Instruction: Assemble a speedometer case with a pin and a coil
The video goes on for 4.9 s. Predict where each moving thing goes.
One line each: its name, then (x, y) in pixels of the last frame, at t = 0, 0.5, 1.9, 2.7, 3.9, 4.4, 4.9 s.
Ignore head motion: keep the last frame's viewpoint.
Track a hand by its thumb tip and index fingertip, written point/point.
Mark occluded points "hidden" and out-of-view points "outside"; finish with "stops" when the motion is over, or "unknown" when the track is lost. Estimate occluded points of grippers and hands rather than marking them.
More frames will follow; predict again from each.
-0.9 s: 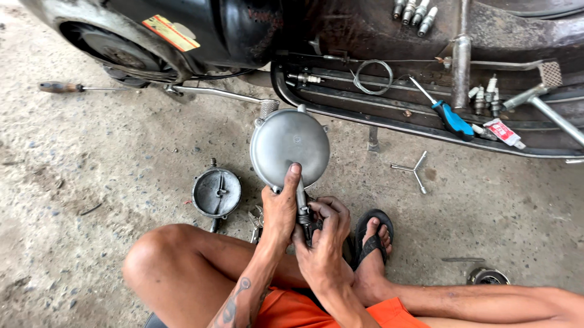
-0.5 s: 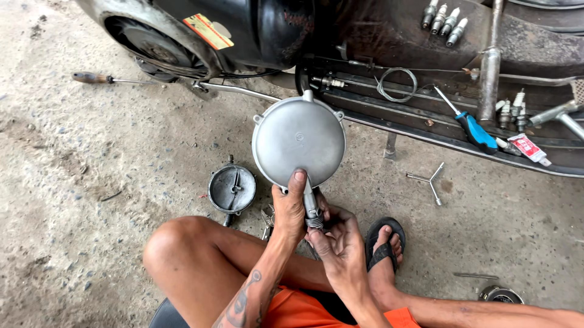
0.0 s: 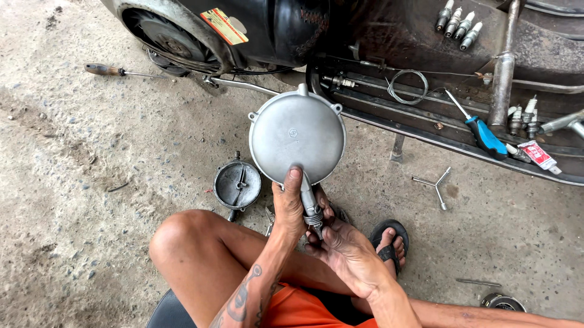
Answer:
round silver speedometer case: (297, 139) (290, 138) (280, 139) (292, 143) (299, 141) (307, 141) (300, 136)
metal coil spring with dark pin: (314, 221) (314, 216) (319, 210) (327, 209) (332, 206) (334, 205) (319, 205)
left hand: (296, 168)/(319, 184) (288, 165)/(317, 180) (299, 167)/(298, 168) (312, 173)/(303, 166) (317, 169)/(317, 169) (326, 170)/(332, 172) (314, 162)/(317, 166)
right hand: (324, 234)/(317, 222) (314, 236)/(310, 240) (318, 220)/(327, 203) (315, 212)/(335, 198) (321, 209)/(333, 200) (327, 208)/(341, 200) (308, 209)/(326, 202)

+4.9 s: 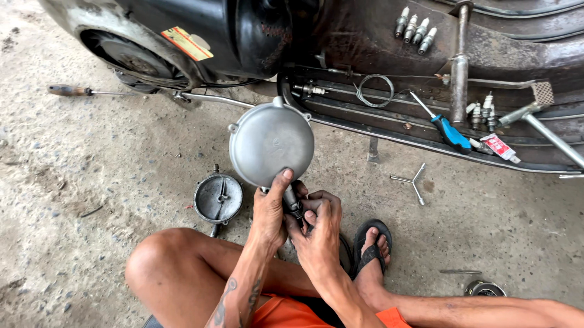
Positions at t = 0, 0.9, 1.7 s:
round silver speedometer case: (272, 146) (291, 148) (270, 145)
metal coil spring with dark pin: (297, 211) (305, 214) (308, 209)
left hand: (288, 170)/(292, 173) (294, 171)/(312, 191) (302, 182)/(311, 191)
right hand: (287, 217)/(303, 208) (296, 218)/(304, 214) (294, 213)/(305, 194)

